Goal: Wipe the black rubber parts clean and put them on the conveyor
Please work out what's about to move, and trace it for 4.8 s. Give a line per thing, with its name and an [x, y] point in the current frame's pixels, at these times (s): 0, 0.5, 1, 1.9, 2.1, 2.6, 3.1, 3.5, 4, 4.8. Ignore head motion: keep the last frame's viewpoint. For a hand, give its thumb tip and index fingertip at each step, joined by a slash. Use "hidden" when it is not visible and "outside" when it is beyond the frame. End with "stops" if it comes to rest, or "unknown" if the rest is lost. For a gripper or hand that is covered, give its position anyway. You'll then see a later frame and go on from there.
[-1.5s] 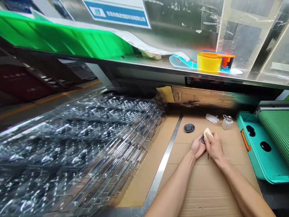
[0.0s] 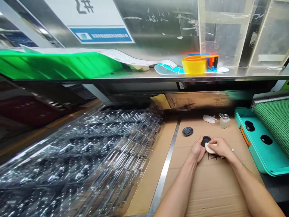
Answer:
cream half-round sponge: [210, 148] [206, 141] [214, 135] [208, 143] [213, 134] [220, 134] stops
white crumpled cloth: [233, 150] [233, 150] [233, 150] [233, 150] [233, 150] [233, 150] [226, 149] [221, 116] [216, 118] hidden
left hand: [204, 135]/[209, 137] [203, 136]/[207, 137] [203, 136]/[209, 137] [201, 135]/[207, 133] [204, 137]/[208, 135] [199, 133]/[206, 132] [199, 135]/[206, 136] stops
right hand: [209, 143]/[208, 143] [209, 138]/[209, 134] [214, 132]/[215, 132] [208, 141]/[210, 137] [214, 136]/[215, 133] [220, 133]/[222, 130] [231, 147]/[232, 147] [230, 116]/[228, 114] [229, 115]/[228, 114] [212, 138]/[210, 140]

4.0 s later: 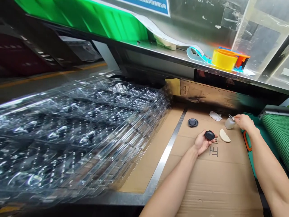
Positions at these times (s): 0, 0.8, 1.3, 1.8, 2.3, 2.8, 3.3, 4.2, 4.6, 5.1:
black round rubber cap: [210, 135] [211, 140] [214, 143] [214, 144] [215, 146] [215, 147] [211, 139] [213, 142] [213, 139] [215, 138]
white crumpled cloth: [234, 119] hidden hidden hidden hidden hidden hidden hidden hidden [240, 153]
left hand: [206, 129]/[214, 131] [207, 129]/[217, 139] [213, 131]/[217, 144] [216, 132]/[218, 146] [218, 134]/[218, 147] [219, 135]/[218, 146] [207, 129]/[215, 140] [212, 130]/[217, 144] [214, 132]/[215, 133] [220, 142]/[211, 125]
right hand: [237, 119]/[235, 118] [217, 137]/[214, 139] [216, 139]/[214, 141] [219, 142]/[216, 144] [219, 143]/[218, 146] [219, 143]/[218, 146] [226, 134]/[223, 135] [216, 140]/[215, 141] [231, 136]/[229, 140] [220, 140]/[220, 137]

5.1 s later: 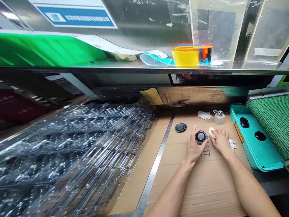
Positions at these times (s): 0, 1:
black round rubber cap: [201, 137] [178, 129]
left hand: [208, 139]/[195, 125] [182, 122]/[179, 127]

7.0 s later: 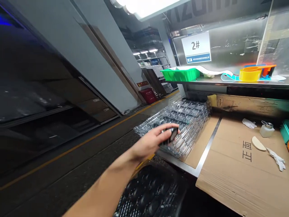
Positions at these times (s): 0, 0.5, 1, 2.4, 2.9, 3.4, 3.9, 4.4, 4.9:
black round rubber cap: [171, 134] [177, 98] hidden hidden hidden hidden hidden hidden hidden
black round rubber cap: hidden hidden hidden outside outside outside [239, 137] [241, 141] [241, 140]
cream half-round sponge: [258, 143] [258, 143] [258, 143] [258, 143] [255, 142] [251, 140] [248, 139] [245, 136] [246, 135]
left hand: [173, 132]/[179, 127] [181, 99]/[175, 97] unknown

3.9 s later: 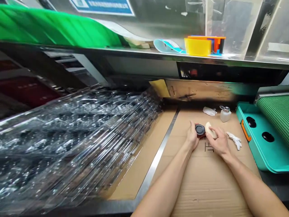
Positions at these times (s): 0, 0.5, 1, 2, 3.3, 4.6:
black round rubber cap: [200, 130] [203, 134] [203, 133] [206, 133] [206, 134] [201, 131]
cream half-round sponge: [209, 129] [207, 126] [208, 125] [208, 141] [211, 128] [214, 141]
white crumpled cloth: [234, 140] [234, 140] [234, 140] [234, 140] [234, 140] [227, 135]
left hand: [193, 121]/[199, 125] [201, 126]/[207, 125] [202, 126]/[209, 126] [205, 126]/[210, 129] [204, 128]/[209, 129] [194, 123]/[203, 128]
right hand: [209, 134]/[209, 129] [205, 134]/[203, 130] [206, 135]/[205, 129] [207, 138]/[205, 138] [211, 131]/[212, 129] [228, 134]/[228, 136]

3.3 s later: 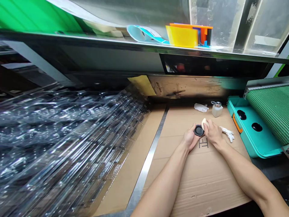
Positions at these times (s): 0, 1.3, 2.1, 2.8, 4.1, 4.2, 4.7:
black round rubber cap: [199, 130] [193, 128] [201, 138] [202, 138] [203, 139] [202, 139] [194, 133]
cream half-round sponge: [204, 124] [208, 136] stops
white crumpled cloth: [228, 133] [220, 129] [209, 133] hidden hidden hidden hidden
left hand: [196, 125]/[201, 126] [186, 121]/[196, 125] [200, 125]/[206, 135] [201, 125]/[208, 139] [203, 126]/[207, 140] [200, 125]/[206, 138] [189, 125]/[200, 129]
right hand: [204, 127]/[205, 125] [221, 129]/[221, 130] [205, 132]/[204, 133] [205, 134]/[205, 135] [205, 134]/[205, 136] [205, 135]/[205, 136] [219, 125]/[218, 126]

